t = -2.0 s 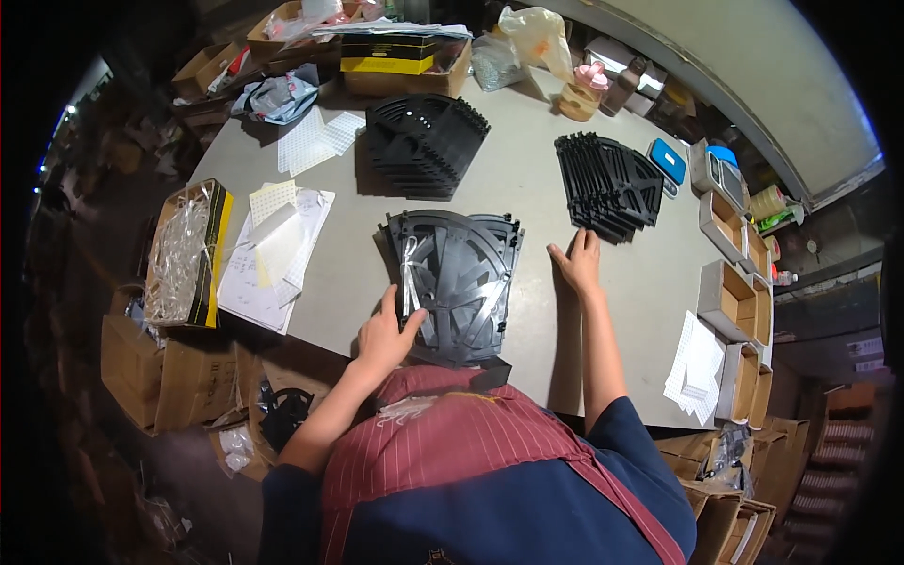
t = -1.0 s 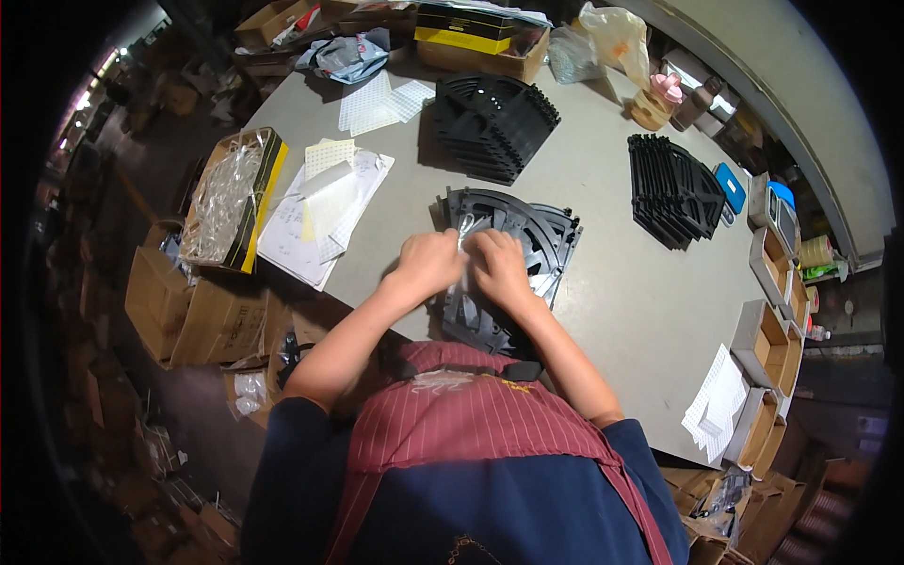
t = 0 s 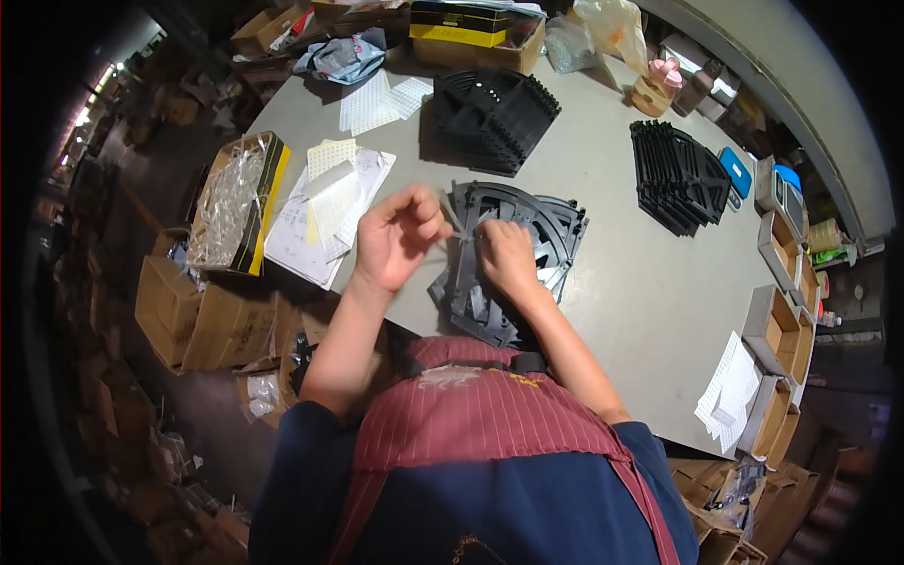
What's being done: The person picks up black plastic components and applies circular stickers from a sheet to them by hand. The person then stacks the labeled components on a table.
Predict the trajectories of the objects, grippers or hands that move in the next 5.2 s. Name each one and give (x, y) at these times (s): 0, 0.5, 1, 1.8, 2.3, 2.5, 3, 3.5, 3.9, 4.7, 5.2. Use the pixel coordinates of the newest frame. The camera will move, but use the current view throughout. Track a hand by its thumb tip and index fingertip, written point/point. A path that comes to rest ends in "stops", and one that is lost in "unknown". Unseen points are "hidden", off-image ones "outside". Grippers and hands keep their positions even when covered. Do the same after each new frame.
bundle of black plastic fan-shaped frames: (511, 261) (513, 258) (511, 256) (505, 258) (507, 265) (508, 265) (504, 252) (463, 240) (449, 234) (351, 226) (325, 215)
clear plastic tie strip: (460, 232) (461, 246) (448, 235) (403, 226) (217, 243) hidden hidden hidden hidden hidden hidden
black plastic fan-shaped frame: hidden hidden hidden hidden hidden hidden (535, 261) (648, 290) (637, 315) stops
left hand: (414, 187)/(416, 210) (456, 251)/(455, 247) (446, 231)/(441, 229) (373, 221)/(373, 218) (231, 248)/(224, 247) (340, 247)/(337, 235) (475, 216)/(476, 240) (434, 227)/(439, 231) (430, 222)/(439, 212) (304, 202)/(312, 201) (287, 192)/(296, 186)
right hand: (488, 242)/(486, 234) (487, 248)/(483, 229) (485, 250)/(477, 228) (489, 255)/(484, 246) (597, 259)/(598, 246) (564, 273)/(579, 265) (565, 264)/(562, 278) (678, 300)/(670, 306) (519, 254)/(530, 234) (542, 264)/(555, 256) (497, 229)/(499, 241)

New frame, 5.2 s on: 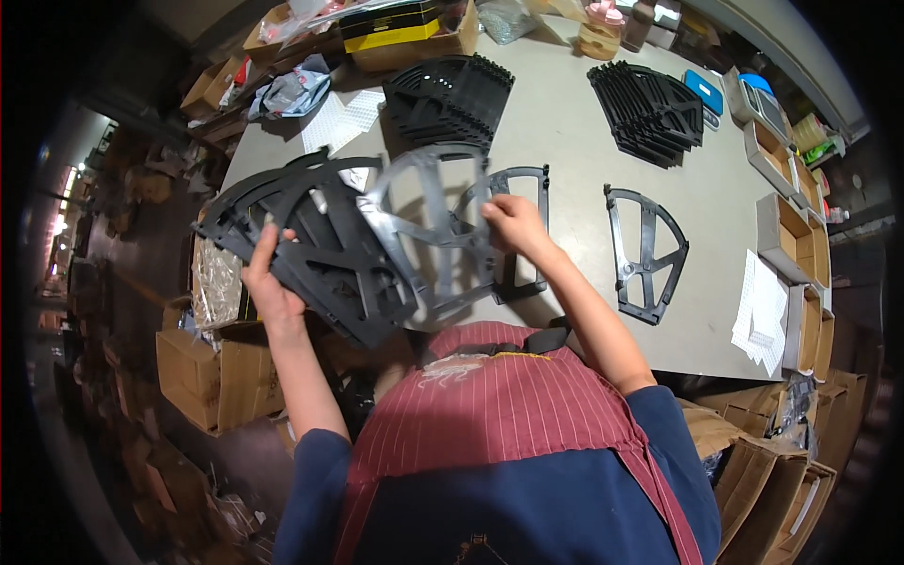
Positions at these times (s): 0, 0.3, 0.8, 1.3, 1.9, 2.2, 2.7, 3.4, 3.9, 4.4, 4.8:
bundle of black plastic fan-shaped frames: (314, 243) (312, 244) (354, 231) (382, 229) (457, 208) (414, 208) (433, 217) (435, 215) (308, 212) (361, 226) (373, 223)
black plastic fan-shaped frame: (435, 233) (502, 233) (517, 231) (517, 231) (517, 231) (517, 231) (517, 231) (517, 231) hidden hidden hidden
black plastic fan-shaped frame: hidden hidden (444, 213) (682, 239) (647, 252) (647, 252) hidden hidden hidden hidden hidden
black plastic fan-shaped frame: hidden hidden hidden hidden (507, 222) (640, 196) (652, 248) stops
black plastic fan-shaped frame: hidden hidden hidden hidden hidden hidden hidden (461, 207) (495, 230) (518, 203) (518, 203)
black plastic fan-shaped frame: hidden hidden hidden hidden hidden hidden hidden hidden hidden (397, 224) (421, 229)
left hand: (268, 230)/(275, 222) (251, 232)/(257, 225) (306, 203)/(324, 206) (325, 188)/(335, 195) (409, 155)/(435, 177) (361, 169)/(387, 187) (360, 165)/(403, 194) (388, 176)/(428, 206) (238, 207)/(266, 202) (299, 190)/(331, 216) (324, 190)/(352, 221)
right hand: (483, 209)/(488, 220) (542, 218)/(554, 218) (513, 192)/(514, 202) (643, 232)/(652, 217) (545, 219)/(546, 224) (687, 210)/(682, 215) (680, 245)/(693, 240) (468, 246)/(480, 218) (526, 229)/(540, 230) (464, 244)/(466, 214) (460, 219)/(476, 216)

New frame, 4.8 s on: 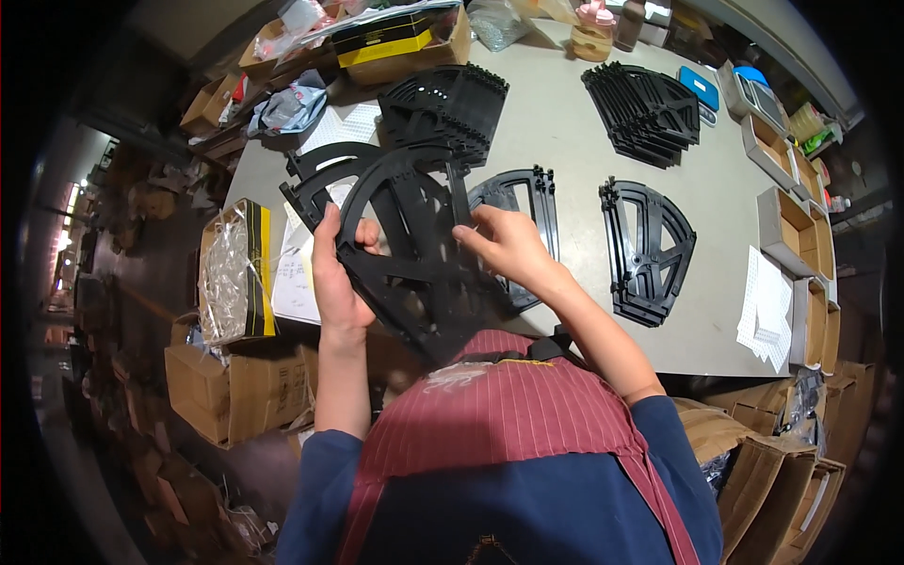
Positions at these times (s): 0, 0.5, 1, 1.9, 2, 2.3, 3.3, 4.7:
bundle of black plastic fan-shaped frames: (374, 237) (355, 241) (340, 246) (400, 213) (399, 217) (404, 222) (368, 238) (509, 242)
black plastic fan-shaped frame: (421, 243) (445, 228) (499, 245) (527, 231) (527, 231) (527, 231) (527, 231) hidden
black plastic fan-shaped frame: hidden hidden (369, 238) (468, 238) (456, 239) (435, 252) (679, 217) (654, 240)
left hand: (323, 207)/(352, 238) (344, 213)/(345, 240) (270, 226)/(295, 235) (354, 180)/(406, 186) (357, 182)/(409, 184) (371, 192)/(418, 180) (341, 188)/(373, 180) (473, 275)/(459, 272)
right hand: (460, 231)/(475, 226) (488, 214)/(502, 215) (503, 229)/(515, 231) (439, 286)/(447, 259) (437, 286)/(445, 262) (437, 271)/(442, 269) (672, 222)/(674, 222) (549, 247)/(557, 227)

